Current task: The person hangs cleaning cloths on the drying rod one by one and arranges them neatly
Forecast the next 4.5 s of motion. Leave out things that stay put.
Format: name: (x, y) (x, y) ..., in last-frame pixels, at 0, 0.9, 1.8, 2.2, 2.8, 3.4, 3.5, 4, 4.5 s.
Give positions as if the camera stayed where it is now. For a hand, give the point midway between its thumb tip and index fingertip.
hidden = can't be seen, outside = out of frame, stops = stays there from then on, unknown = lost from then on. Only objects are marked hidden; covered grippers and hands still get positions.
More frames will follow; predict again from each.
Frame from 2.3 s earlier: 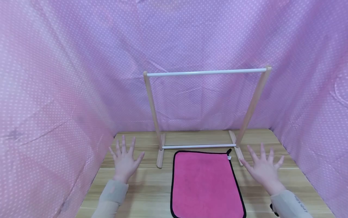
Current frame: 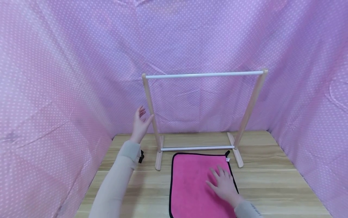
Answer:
right hand: (207, 177) (195, 190) (194, 195) (195, 194) (195, 192) (197, 195) (197, 195) (198, 194) (198, 189)

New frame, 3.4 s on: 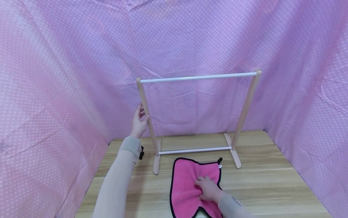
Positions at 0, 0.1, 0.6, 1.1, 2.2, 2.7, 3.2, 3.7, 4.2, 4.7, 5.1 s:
pink cleaning cloth with black trim: (195, 188) (195, 188) (194, 188) (194, 186) (194, 175) (194, 160) (193, 144) (198, 130) (202, 117) (202, 108) (204, 102)
right hand: (196, 197) (196, 198) (197, 197) (197, 191) (196, 176) (197, 163) (197, 147) (200, 135) (205, 123) (208, 114) (209, 110)

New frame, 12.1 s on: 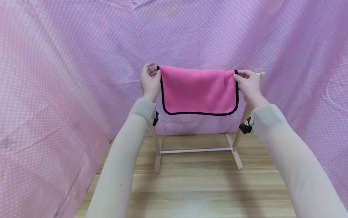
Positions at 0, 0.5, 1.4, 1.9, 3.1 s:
left hand: (155, 66) (155, 69) (156, 81) (159, 84) (163, 111)
right hand: (234, 73) (237, 77) (239, 77) (242, 78) (238, 110)

